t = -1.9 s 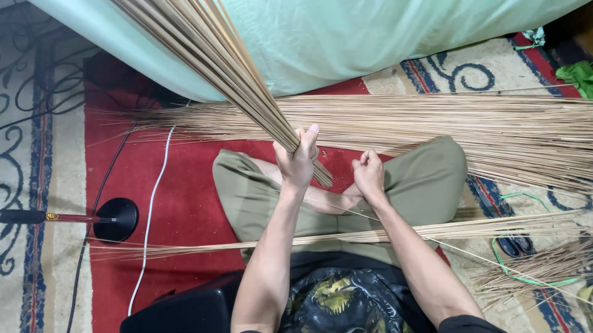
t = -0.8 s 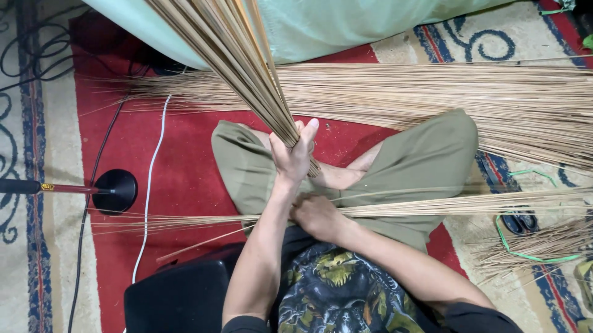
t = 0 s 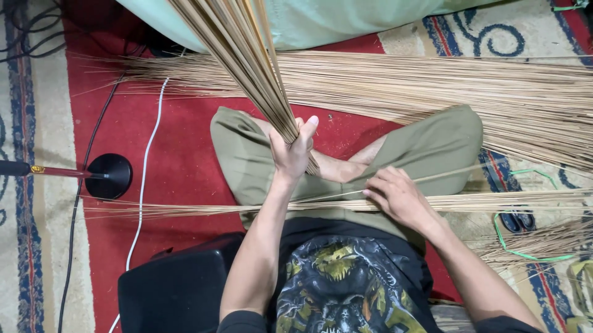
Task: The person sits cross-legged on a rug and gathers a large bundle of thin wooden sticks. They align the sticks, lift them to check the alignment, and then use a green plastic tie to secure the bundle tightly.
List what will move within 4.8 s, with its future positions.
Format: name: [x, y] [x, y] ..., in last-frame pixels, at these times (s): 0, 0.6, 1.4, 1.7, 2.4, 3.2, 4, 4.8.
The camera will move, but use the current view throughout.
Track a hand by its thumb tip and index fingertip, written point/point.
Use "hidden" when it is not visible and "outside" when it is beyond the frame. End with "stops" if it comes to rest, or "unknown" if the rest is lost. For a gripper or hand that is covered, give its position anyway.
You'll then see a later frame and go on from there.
thick bundle of wooden sticks: [250, 63] [249, 68] [262, 66] [264, 64] [221, 57] outside [209, 7] [208, 33]
thin bunch of wooden sticks: [352, 205] [352, 205] [352, 205] [352, 205] [347, 189] [368, 100] hidden hidden
left hand: [314, 117]/[303, 146] [312, 119]/[300, 148] [317, 119]/[308, 146] [318, 119]/[308, 145] [313, 100]/[299, 130] [332, 1]/[315, 41] [328, 36]/[319, 61] [350, 74]/[337, 103]
right hand: [365, 193]/[367, 192] [370, 181]/[369, 178] [369, 137]/[372, 107] [366, 169]/[374, 171] [373, 196]/[377, 193] [398, 102]/[407, 107] [393, 85]/[396, 73] [321, 134]/[334, 122]

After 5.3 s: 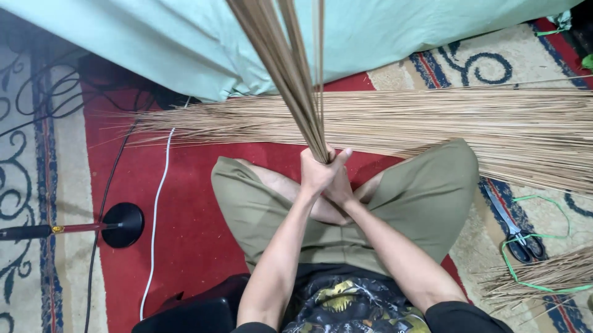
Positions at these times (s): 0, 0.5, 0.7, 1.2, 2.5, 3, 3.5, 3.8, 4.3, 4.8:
thick bundle of wooden sticks: [292, 74] [308, 79] [313, 81] [313, 89] [286, 172] [315, 179] [339, 187] [353, 192] [351, 192] [348, 189]
green plastic tie: [505, 245] [505, 245] [505, 245] [505, 245] [505, 245] [505, 245] [505, 245] [505, 245] [531, 241] [475, 239]
left hand: [347, 153]/[331, 164] [345, 150]/[343, 168] [345, 147]/[344, 164] [349, 157]/[345, 171] [417, 187]/[432, 191] [449, 213]/[447, 214] [444, 228]/[437, 228] [445, 222]/[437, 221] stops
right hand: [310, 172]/[326, 177] [310, 172]/[326, 177] [311, 176]/[326, 181] [314, 177]/[328, 182] [462, 203]/[470, 220] [473, 222]/[481, 232] [489, 262]/[503, 249] [564, 247]/[567, 224] [532, 247]/[527, 243] [510, 282]/[514, 276]

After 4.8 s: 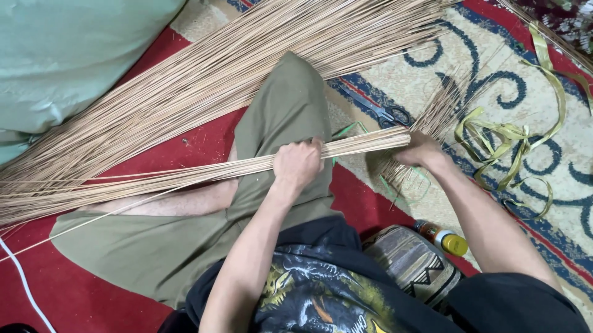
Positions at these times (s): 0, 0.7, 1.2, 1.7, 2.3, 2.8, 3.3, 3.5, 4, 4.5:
thick bundle of wooden sticks: [206, 173] [203, 174] [203, 174] [202, 172] [203, 171] [205, 174] [195, 172] stops
green plastic tie: [366, 137] [359, 161] [357, 161] [345, 163] [329, 163] [326, 169] [323, 161] [322, 161] [315, 156] [328, 161]
left hand: [315, 151]/[311, 151] [316, 149]/[312, 146] [319, 155]/[316, 142] [336, 148]/[327, 136] [329, 144]/[322, 142] [322, 153]/[322, 141] [319, 148]/[316, 148] [321, 149]/[317, 148] [318, 159]/[319, 153] [318, 158]/[321, 152]
right hand: [401, 160]/[404, 152] [357, 146]/[352, 135] [349, 131]/[343, 132] [338, 162]/[336, 148] [334, 128]/[326, 142] [330, 137]/[328, 143] [336, 169]/[338, 171] [336, 175]/[329, 185] [338, 93]/[320, 109] [340, 158]/[331, 152]

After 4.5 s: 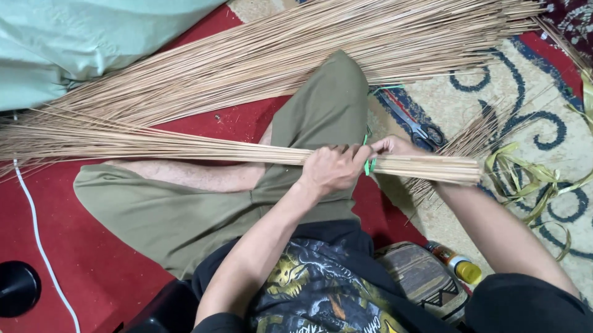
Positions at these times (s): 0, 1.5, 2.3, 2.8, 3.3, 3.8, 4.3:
thick bundle of wooden sticks: [236, 151] [244, 145] [244, 155] [247, 152] [239, 157] [242, 158] [253, 161]
green plastic tie: [369, 164] [364, 151] [369, 171] [366, 164] [368, 164] [369, 165] [379, 162]
left hand: [358, 159]/[360, 154] [357, 147]/[353, 143] [362, 166]/[360, 159] [361, 154]/[355, 154] [365, 164]/[361, 163] [362, 149]/[363, 150] [366, 154]/[371, 146]
right hand: [370, 165]/[361, 157] [356, 183]/[347, 187] [374, 158]/[361, 154] [358, 201]/[354, 199] [379, 161]/[379, 173] [355, 205]/[362, 209] [382, 185]/[379, 178]

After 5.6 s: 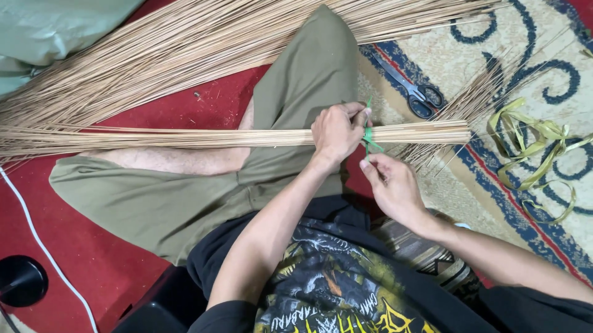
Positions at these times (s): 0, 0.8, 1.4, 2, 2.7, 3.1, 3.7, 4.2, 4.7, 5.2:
left hand: [363, 114]/[366, 109] [360, 132]/[362, 134] [364, 136]/[367, 129] [364, 131]/[373, 127] [368, 138]/[363, 140] [360, 139]/[354, 138] [360, 139]/[362, 134] [359, 133]/[363, 130] [351, 135]/[354, 132] [350, 127]/[348, 142]
right hand: [361, 164]/[359, 166] [363, 113]/[353, 112] [375, 110]/[368, 113] [382, 119]/[378, 124] [373, 144]/[370, 124] [364, 140]/[368, 124] [370, 139]/[371, 127] [366, 135]/[365, 133] [372, 130]/[372, 127] [377, 130]/[376, 127]

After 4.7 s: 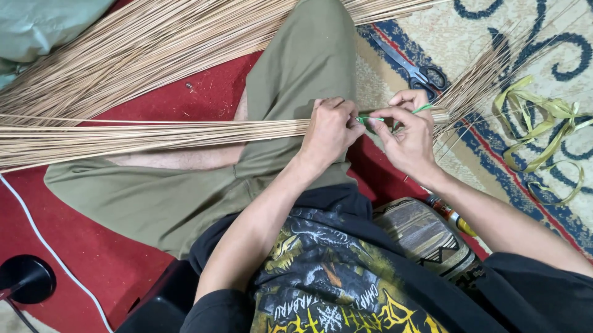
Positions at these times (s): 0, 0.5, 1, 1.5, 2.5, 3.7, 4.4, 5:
left hand: [351, 122]/[354, 120] [350, 114]/[349, 131] [345, 88]/[324, 104] [356, 69]/[339, 65] [361, 111]/[363, 111] [365, 126]/[362, 123] [360, 129]/[362, 125] [355, 128]/[361, 122]
right hand: [373, 116]/[374, 114] [378, 116]/[378, 113] [379, 120]/[375, 120] [374, 134]/[377, 139] [370, 131]/[373, 140] [372, 122]/[370, 135] [374, 125]/[366, 114] [363, 125]/[361, 125]

